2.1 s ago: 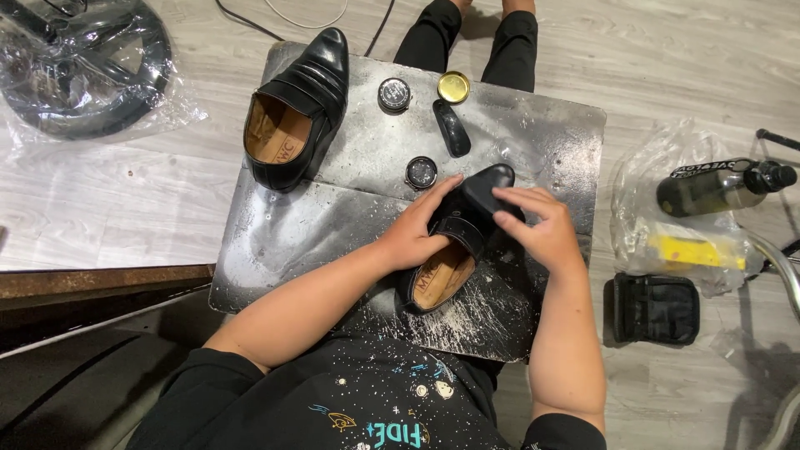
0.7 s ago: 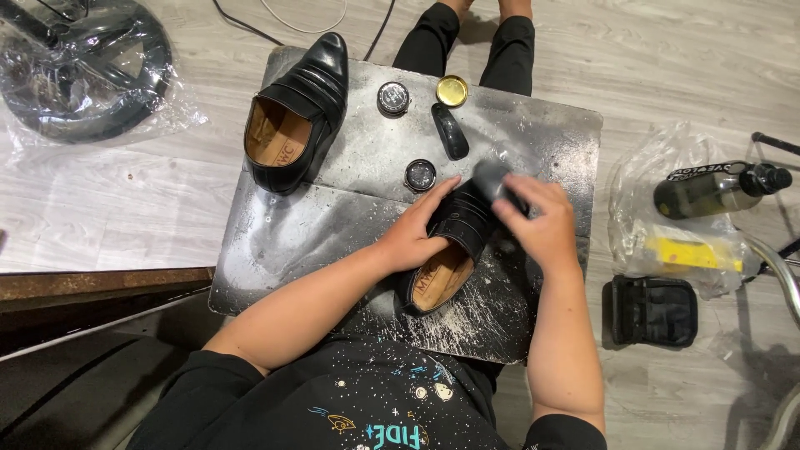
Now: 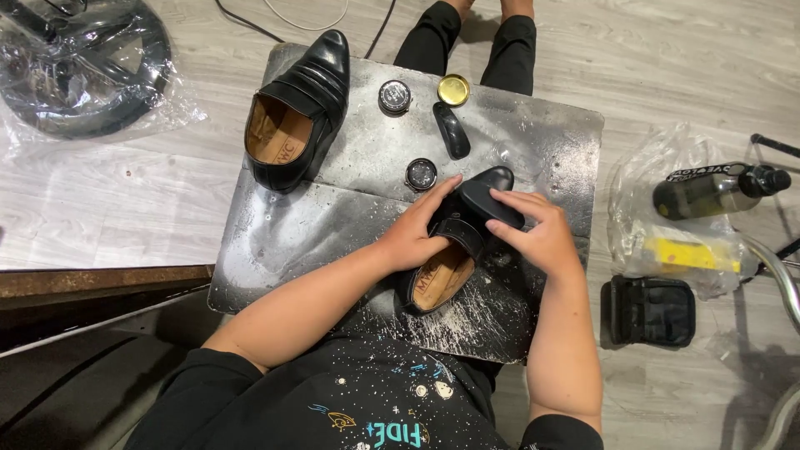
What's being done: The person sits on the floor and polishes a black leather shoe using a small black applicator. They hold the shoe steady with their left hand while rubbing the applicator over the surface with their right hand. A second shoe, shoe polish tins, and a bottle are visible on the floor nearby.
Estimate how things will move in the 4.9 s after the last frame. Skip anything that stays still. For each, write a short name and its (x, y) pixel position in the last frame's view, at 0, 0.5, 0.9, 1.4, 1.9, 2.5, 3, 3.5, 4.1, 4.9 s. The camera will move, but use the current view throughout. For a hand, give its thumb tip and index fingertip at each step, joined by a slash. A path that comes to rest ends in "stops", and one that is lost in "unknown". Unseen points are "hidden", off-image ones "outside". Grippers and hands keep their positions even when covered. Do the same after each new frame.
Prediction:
small black polish applicator: (491, 205) (507, 185) (517, 175) (504, 193) (515, 183) (501, 218) (513, 180) (491, 188) (503, 182) (518, 175)
right hand: (485, 226)/(494, 195) (492, 205)/(511, 178) (504, 193)/(526, 164) (494, 213)/(507, 183) (504, 203)/(524, 173) (491, 239)/(499, 205) (504, 200)/(521, 171) (486, 209)/(492, 176) (496, 195)/(504, 169) (510, 191)/(527, 163)

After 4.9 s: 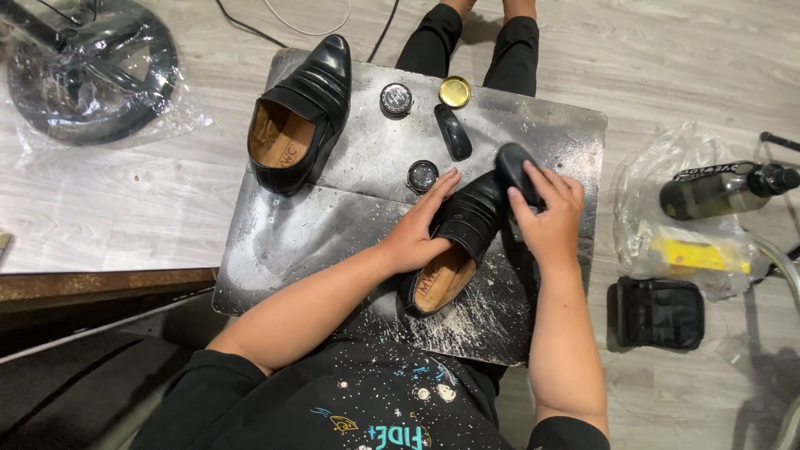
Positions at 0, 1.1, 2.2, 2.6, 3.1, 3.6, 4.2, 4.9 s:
small black polish applicator: (519, 175) (505, 210) (498, 214) (496, 199) (495, 200) (492, 200) stops
right hand: (510, 191)/(528, 163) (498, 228)/(505, 197) (504, 237)/(509, 201) (504, 217)/(506, 190) (504, 217)/(504, 190) (500, 217)/(501, 191) (496, 215)/(494, 186) (486, 226)/(490, 194)

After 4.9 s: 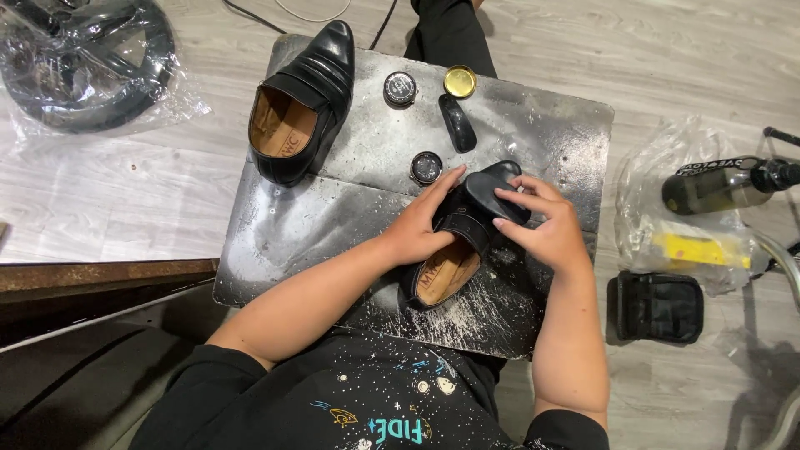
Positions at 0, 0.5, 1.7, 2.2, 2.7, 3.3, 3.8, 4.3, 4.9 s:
small black polish applicator: (495, 199) (504, 192) (508, 190) (512, 187) (488, 212) (521, 179) (503, 205) (499, 226) (518, 177)
right hand: (492, 224)/(497, 192) (503, 215)/(509, 185) (502, 214)/(511, 186) (504, 211)/(516, 186) (485, 241)/(492, 207) (513, 202)/(526, 174) (497, 229)/(505, 202) (508, 254)/(508, 218) (503, 209)/(516, 185)

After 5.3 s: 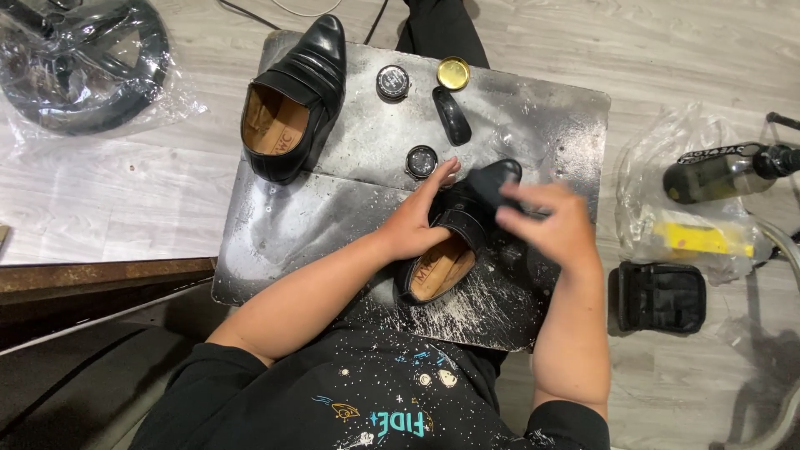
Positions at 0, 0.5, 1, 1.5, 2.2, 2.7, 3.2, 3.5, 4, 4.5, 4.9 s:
small black polish applicator: (500, 194) (487, 232) (485, 220) (506, 187) (494, 216) (486, 232) (487, 216) (524, 179) (514, 190) (498, 213) (501, 209)
right hand: (498, 218)/(506, 191) (495, 260)/(492, 222) (490, 247)/(489, 204) (505, 218)/(516, 187) (495, 242)/(483, 197) (496, 253)/(476, 208) (492, 241)/(481, 197) (511, 200)/(529, 159) (504, 214)/(511, 172) (491, 235)/(481, 187) (506, 231)/(496, 192)

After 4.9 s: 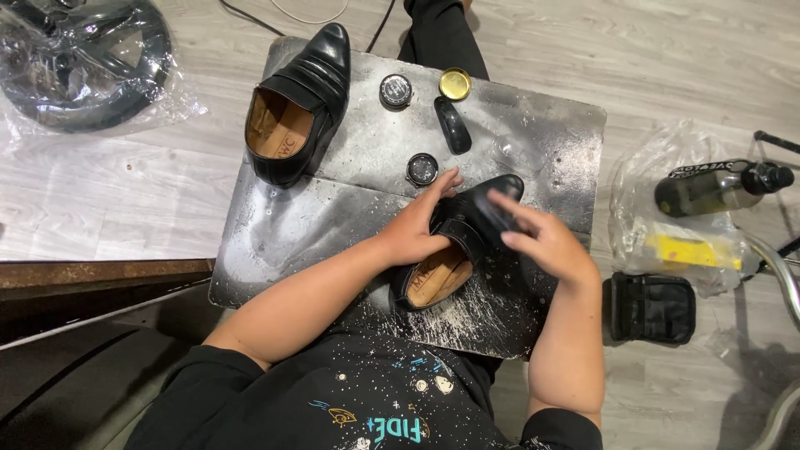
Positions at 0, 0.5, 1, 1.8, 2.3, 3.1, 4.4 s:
small black polish applicator: (500, 216) (486, 241) (497, 221) (499, 221) (500, 212) (495, 216) (500, 224)
right hand: (505, 238)/(495, 199) (504, 267)/(475, 217) (501, 248)/(491, 201) (505, 246)/(491, 201) (499, 238)/(493, 192) (499, 241)/(490, 195) (512, 251)/(494, 204)

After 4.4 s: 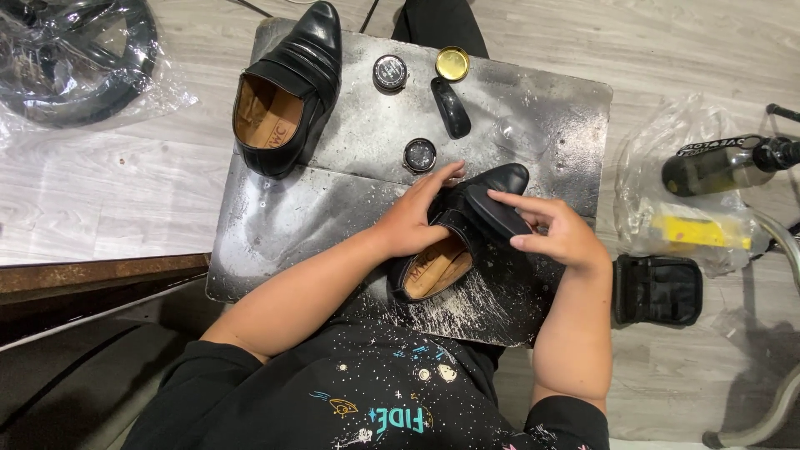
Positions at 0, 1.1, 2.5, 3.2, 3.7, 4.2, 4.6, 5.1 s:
small black polish applicator: (496, 215) (487, 212) (506, 195) (517, 182) (511, 192) (506, 194) (491, 210) (498, 208)
right hand: (508, 242)/(490, 194) (490, 230)/(481, 198) (489, 204)/(497, 179) (497, 190)/(513, 163) (494, 205)/(506, 169) (487, 211)/(496, 175) (472, 227)/(474, 194) (479, 228)/(482, 192)

